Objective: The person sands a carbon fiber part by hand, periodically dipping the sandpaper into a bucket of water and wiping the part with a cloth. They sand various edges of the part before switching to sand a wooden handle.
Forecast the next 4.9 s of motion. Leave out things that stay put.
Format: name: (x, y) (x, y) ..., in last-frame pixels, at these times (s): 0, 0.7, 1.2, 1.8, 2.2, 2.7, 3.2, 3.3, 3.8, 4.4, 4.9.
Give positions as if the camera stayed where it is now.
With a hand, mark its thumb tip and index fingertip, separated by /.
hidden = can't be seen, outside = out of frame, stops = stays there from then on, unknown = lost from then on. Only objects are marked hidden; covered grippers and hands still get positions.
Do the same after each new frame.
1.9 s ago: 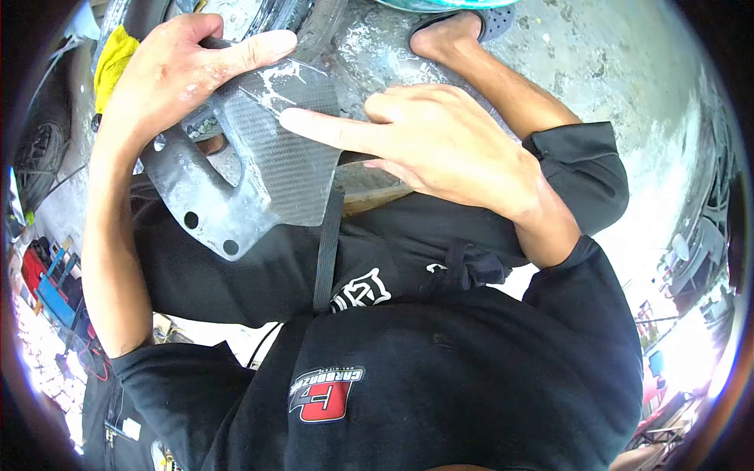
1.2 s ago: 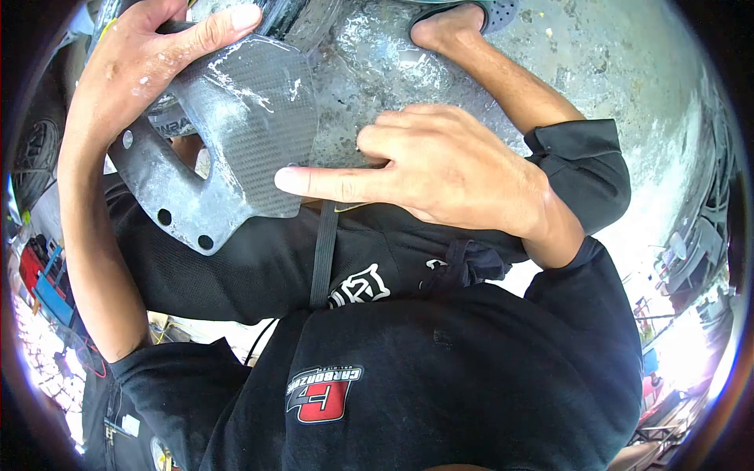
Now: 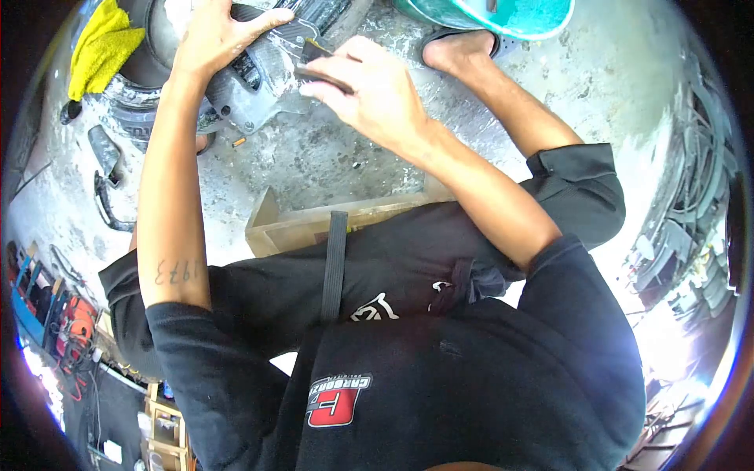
gray carbon fiber panel: (269, 68) (287, 67) (285, 70) (280, 76) (281, 67) (275, 66) (278, 65) (282, 66) (282, 70) (280, 68) (287, 70)
folded black sandpaper sheet: (320, 68) (326, 85) (323, 83) (309, 78) (318, 84) (301, 61) (313, 81) (324, 83) (308, 79) (310, 86) (311, 30)
left hand: (283, 12)/outside (283, 20)/(229, 11) outside/(227, 18) outside/(232, 9) outside/(235, 13) outside/(232, 11) outside/(228, 15) outside/(227, 12) outside/(233, 12) outside/(221, 3) outside/(228, 16)
right hand: (309, 99)/(314, 68) (368, 107)/(325, 77) (352, 97)/(318, 70) (349, 104)/(317, 69) (343, 106)/(319, 72) (344, 86)/(305, 61) (342, 100)/(316, 81) (344, 102)/(318, 79) (342, 106)/(310, 70) (330, 104)/(309, 74) (355, 38)/(316, 11)

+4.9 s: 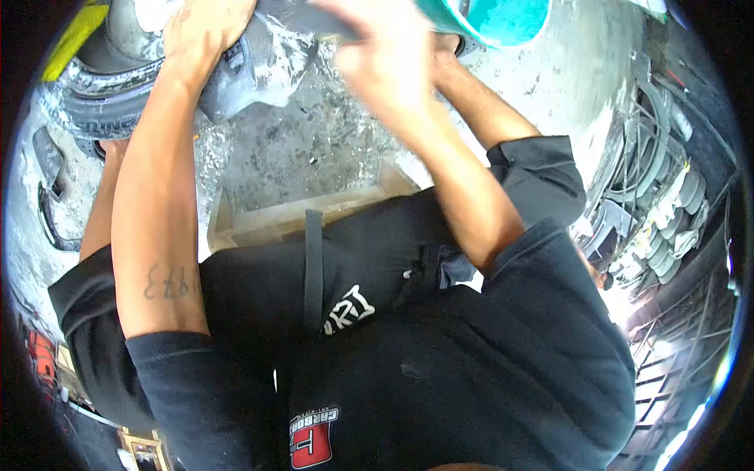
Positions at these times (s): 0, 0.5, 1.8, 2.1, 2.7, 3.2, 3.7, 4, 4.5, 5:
gray carbon fiber panel: (262, 59) (258, 54) (270, 54) (271, 52) (263, 44) (250, 59) (249, 55) (257, 52) (263, 57) (268, 57)
folded black sandpaper sheet: (318, 18) hidden (300, 68) (301, 70) (283, 53) (337, 82) (318, 46) (320, 64) (312, 57) (299, 67)
right hand: (360, 33)/outside outside (310, 86)/(309, 62) (308, 84)/(310, 63) (307, 73)/(304, 55) (346, 79)/(310, 53) (312, 52)/(322, 24) (313, 82)/(312, 53) (331, 76)/(322, 38) (335, 87)/(306, 55)

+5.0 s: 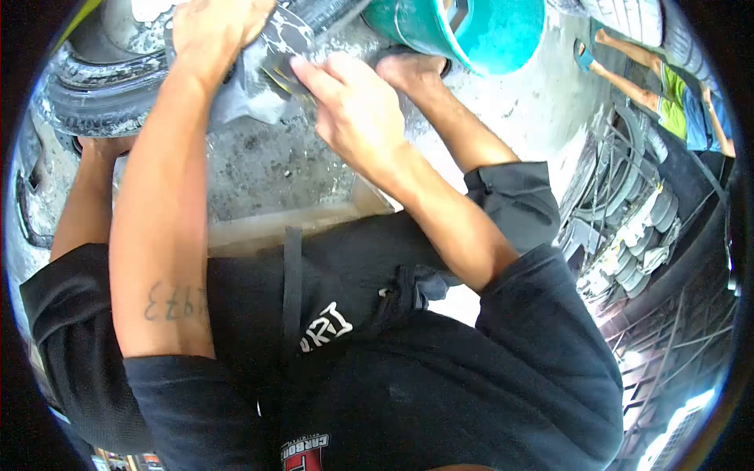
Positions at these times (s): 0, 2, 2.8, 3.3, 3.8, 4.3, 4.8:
gray carbon fiber panel: (257, 65) (223, 22) (207, 32) (215, 36) (209, 38) (230, 48) (277, 16)
folded black sandpaper sheet: (290, 80) hidden (491, 52) (475, 50) (491, 55) (488, 62) (472, 102)
left hand: outside outside/(252, 2) outside/(234, 7) outside/(231, 2) outside outside (432, 73)/(438, 31)
right hand: (324, 104)/(299, 69) (435, 5)/outside (480, 70)/(507, 31) (458, 65)/(476, 41) (480, 70)/(515, 44) (472, 84)/(503, 59) (453, 154)/(523, 68)

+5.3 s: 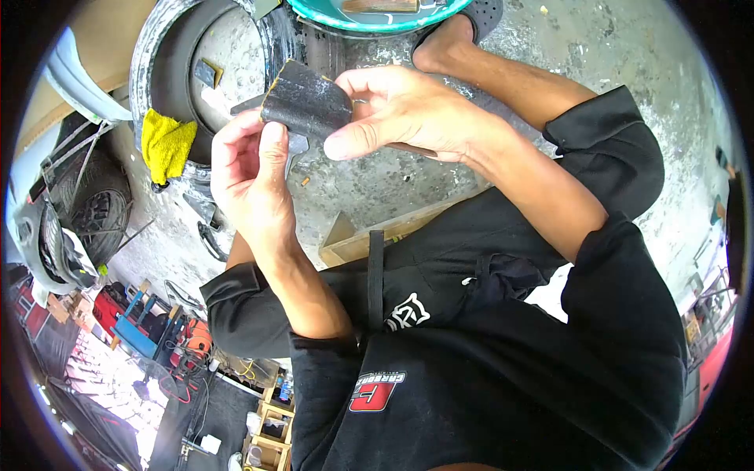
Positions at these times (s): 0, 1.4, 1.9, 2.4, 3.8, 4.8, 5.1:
gray carbon fiber panel: (262, 113) (262, 113) (262, 113) (262, 113) (262, 113) (260, 169) (251, 174)
folded black sandpaper sheet: (306, 104) (316, 169) (334, 143) (342, 124) hidden (339, 145) (324, 169)
left hand: (275, 134)/(259, 114) (267, 164)/(197, 152) (284, 173)/(267, 166) (302, 154)/(289, 148) (270, 161)/(280, 159) (232, 206)/(235, 187) (211, 214)/(225, 185)
right hand: (326, 154)/(321, 121) (336, 163)/(278, 140) (348, 208)/(295, 128) (336, 151)/(347, 137) outside (351, 152)/(329, 138) (340, 181)/(326, 170)

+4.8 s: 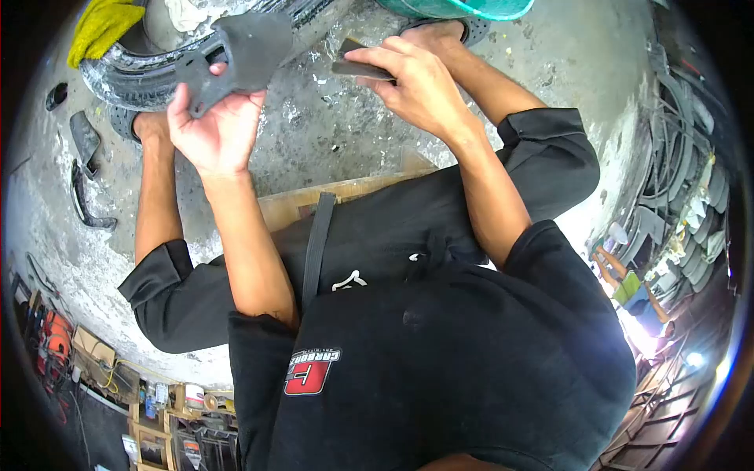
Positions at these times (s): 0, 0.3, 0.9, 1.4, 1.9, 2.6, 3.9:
gray carbon fiber panel: (238, 54) (212, 62) (211, 73) (195, 68) (204, 64) (217, 81) (229, 78)
folded black sandpaper sheet: (359, 62) (330, 80) (305, 64) (406, 79) (418, 76) (288, 72) (263, 85)
left hand: (172, 90)/(195, 62) (135, 96)/(174, 60) (150, 74)/(176, 58) (140, 67)/(165, 71) (158, 50)/(179, 46) (206, 100)/(203, 86) (238, 98)/(222, 90)
right hand: (366, 76)/(355, 51) (342, 99)/(330, 82) (326, 61)/(281, 18) (366, 23)/outside outside (306, 94)/(295, 78) (290, 103)/(267, 76)

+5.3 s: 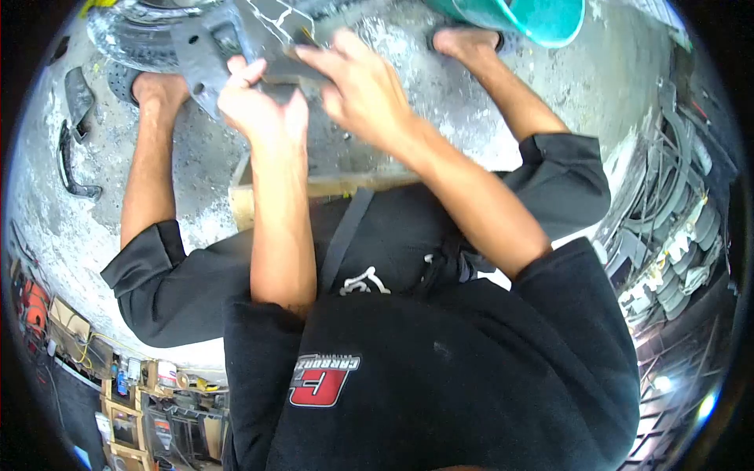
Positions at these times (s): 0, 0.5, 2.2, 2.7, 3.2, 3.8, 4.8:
gray carbon fiber panel: (247, 38) (250, 40) hidden hidden hidden outside outside
folded black sandpaper sheet: (297, 61) (311, 71) hidden hidden hidden outside (442, 18)

